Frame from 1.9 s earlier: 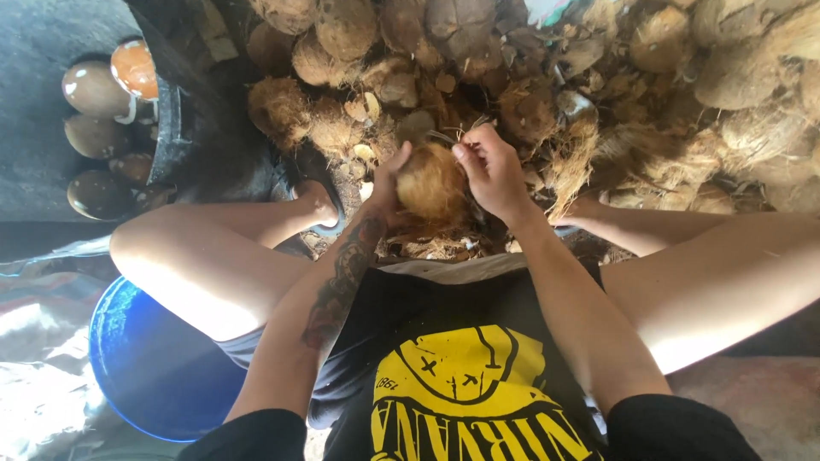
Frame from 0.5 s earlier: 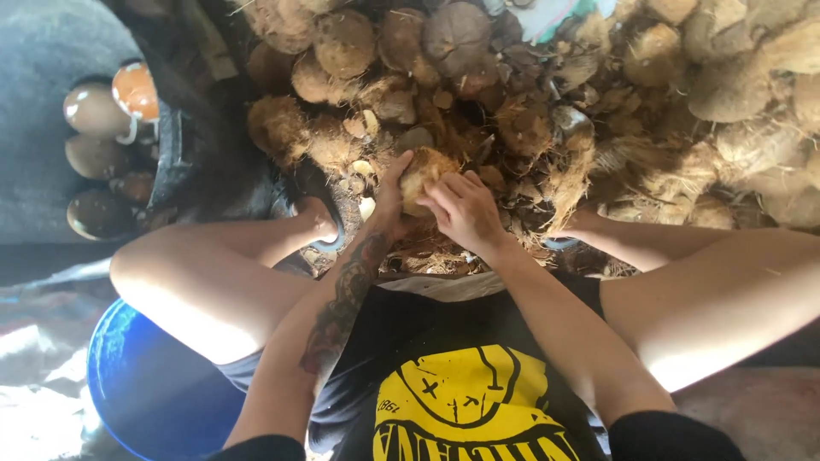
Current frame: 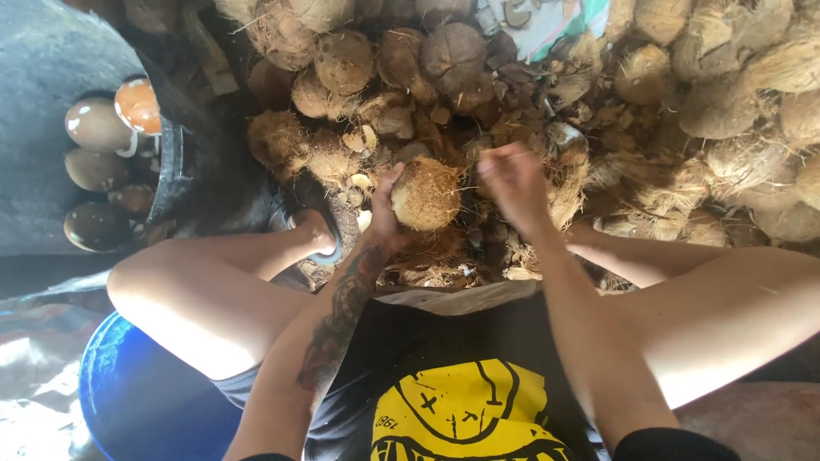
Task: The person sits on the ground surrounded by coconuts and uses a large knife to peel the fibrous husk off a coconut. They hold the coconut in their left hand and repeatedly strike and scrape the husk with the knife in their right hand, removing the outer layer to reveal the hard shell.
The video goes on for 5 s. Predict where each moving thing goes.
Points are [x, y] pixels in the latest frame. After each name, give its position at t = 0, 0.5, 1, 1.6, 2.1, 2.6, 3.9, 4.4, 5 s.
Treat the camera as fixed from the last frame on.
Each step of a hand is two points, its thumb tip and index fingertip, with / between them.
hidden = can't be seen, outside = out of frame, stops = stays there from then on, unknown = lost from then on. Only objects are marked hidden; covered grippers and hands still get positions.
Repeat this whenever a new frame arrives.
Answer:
coconut being peeled: [425, 195] [429, 203] [418, 197] [413, 197] [410, 190] [402, 182] [407, 192] stops
large curved knife with dark handle: hidden hidden hidden hidden [487, 208] [494, 195] [455, 244] [469, 243] [450, 234]
left hand: [401, 163]/[431, 169] [405, 169]/[436, 173] [385, 170]/[421, 171] [365, 162]/[410, 170] [360, 161]/[404, 161] [370, 151]/[406, 149] [389, 160]/[416, 162] [366, 157]/[406, 156] [381, 157]/[411, 162]
right hand: [480, 161]/[489, 163] [481, 166]/[481, 171] [564, 185]/[603, 178] [471, 234]/[480, 228] [462, 232]/[482, 217] [474, 203]/[476, 217] [456, 298]/[463, 307] [463, 288]/[468, 272] [458, 292]/[460, 288]

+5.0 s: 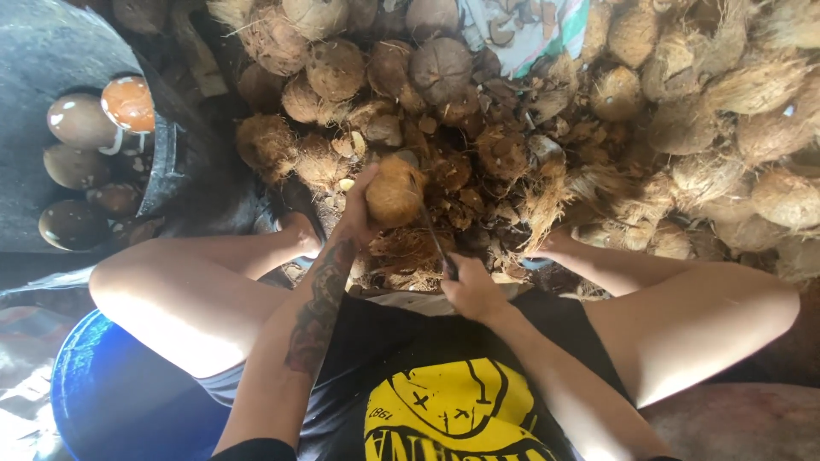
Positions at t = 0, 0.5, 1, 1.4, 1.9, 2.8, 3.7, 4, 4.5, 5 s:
coconut being peeled: [395, 192] [403, 184] [392, 189] [397, 178] [392, 186] [395, 191] [386, 186] [384, 187] [374, 189] [376, 190]
large curved knife with dark handle: [434, 237] [460, 259] [447, 245] [436, 227] [444, 225] [429, 234] [441, 248] [487, 191] [452, 232] [437, 232]
left hand: [370, 160]/[398, 167] [387, 175]/[415, 154] [371, 150]/[398, 161] [393, 163]/[398, 147] [368, 152]/[390, 155] [372, 162]/[392, 156] [359, 158]/[385, 151] [357, 151]/[393, 151] [339, 142]/[372, 144] [346, 156]/[376, 155]
right hand: [441, 292]/[443, 289] [437, 330]/[446, 331] [447, 297]/[454, 297] [442, 298]/[443, 294] [441, 278]/[435, 254] [435, 296]/[436, 294] [433, 289]/[429, 281] [461, 270]/[467, 279] [454, 283]/[451, 279] [442, 280]/[440, 270]

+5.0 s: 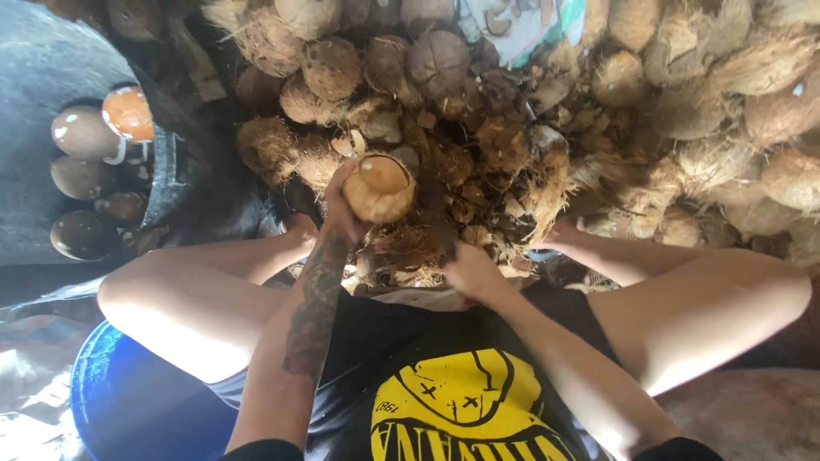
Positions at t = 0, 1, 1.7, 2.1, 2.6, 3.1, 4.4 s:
large curved knife with dark handle: [442, 228] [541, 218] [557, 220] [451, 229] [428, 220] [579, 271] [562, 295]
left hand: [348, 155]/[378, 153] [356, 155]/[383, 153] [369, 169]/[391, 169] [340, 156]/[369, 146] [365, 168]/[379, 156] [382, 168]/[382, 168] [359, 166]/[388, 171]
right hand: [449, 275]/[447, 265] [472, 289]/[480, 289] [491, 305]/[491, 298] [455, 278]/[456, 284] [441, 271]/[443, 268] [465, 290]/[465, 296] [458, 271]/[464, 274]

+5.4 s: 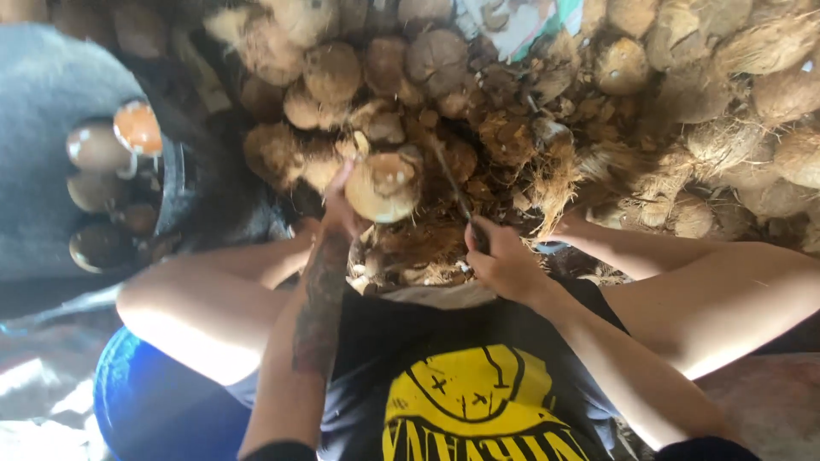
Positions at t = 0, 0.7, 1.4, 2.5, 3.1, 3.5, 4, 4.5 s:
large curved knife with dark handle: [460, 199] [495, 190] [492, 193] [441, 216] [455, 218] [483, 249] [473, 242] [476, 183]
left hand: [353, 153]/[384, 157] [350, 163]/[383, 169] [368, 169]/[388, 164] [351, 165]/[387, 161] [351, 165]/[388, 165] [353, 164]/[386, 164] [369, 163]/[389, 171] [370, 168]/[392, 167]
right hand: [471, 267]/[468, 266] [476, 277]/[475, 273] [469, 281]/[470, 281] [456, 273]/[454, 267] [458, 273]/[459, 278] [456, 280]/[462, 282] [452, 287]/[459, 281] [463, 268]/[464, 261]

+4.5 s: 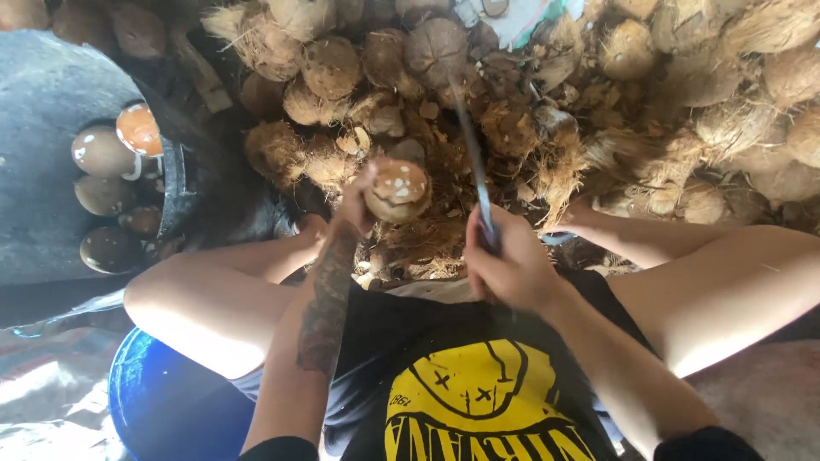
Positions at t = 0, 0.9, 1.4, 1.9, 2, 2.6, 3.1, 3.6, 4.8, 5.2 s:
large curved knife with dark handle: [478, 173] [464, 224] [521, 226] [473, 175] [508, 179] [471, 191] [468, 174] [432, 211] [463, 232] [435, 209]
left hand: [372, 160]/[394, 158] [359, 160]/[385, 157] [377, 161]/[403, 169] [373, 161]/[402, 166] [372, 163]/[400, 171] [378, 159]/[410, 166] [343, 153]/[388, 146] [382, 165]/[399, 164] [383, 162]/[399, 165] [381, 162]/[405, 158]
right hand: [465, 260]/[467, 252] [445, 271]/[449, 266] [457, 264]/[457, 250] [470, 251]/[471, 256] [467, 259]/[470, 264] [463, 257]/[463, 257] [467, 257]/[470, 256] [448, 272]/[452, 266] [453, 261]/[451, 240] [445, 273]/[451, 270]

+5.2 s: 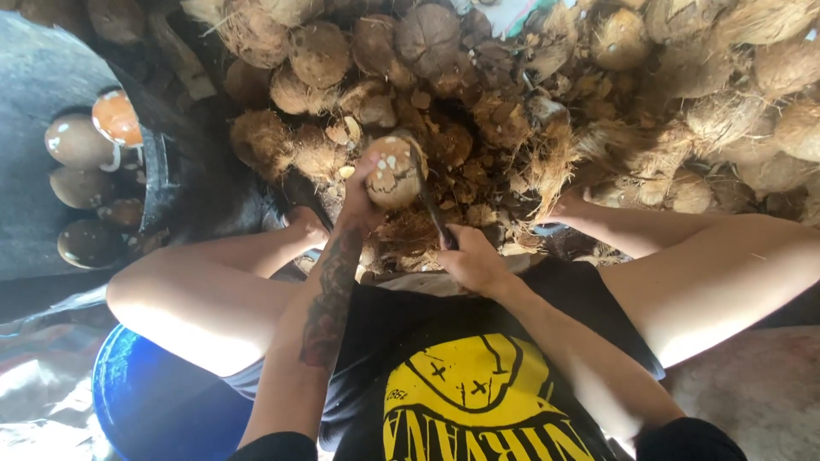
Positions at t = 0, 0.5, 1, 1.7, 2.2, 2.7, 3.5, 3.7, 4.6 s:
coconut being peeled: [392, 173] [374, 177] [380, 173] [380, 189] [380, 180] [381, 176] [385, 177] [388, 174] [393, 172]
large curved knife with dark handle: [429, 202] [616, 240] [421, 200] [536, 263] [471, 192] [469, 259] [453, 200] [576, 232] [521, 157]
left hand: [374, 153]/[398, 149] [355, 153]/[373, 149] [367, 156]/[381, 141] [366, 159]/[383, 161] [351, 158]/[377, 146] [354, 143]/[380, 143] [357, 143]/[387, 146] [367, 144]/[388, 150] [366, 142]/[396, 144]
right hand: [440, 267]/[445, 264] [458, 293]/[461, 298] [436, 267]/[439, 254] [466, 256]/[467, 249] [459, 243]/[461, 235] [453, 261]/[458, 259] [464, 256]/[464, 255] [472, 270]/[482, 267] [465, 241]/[475, 226]

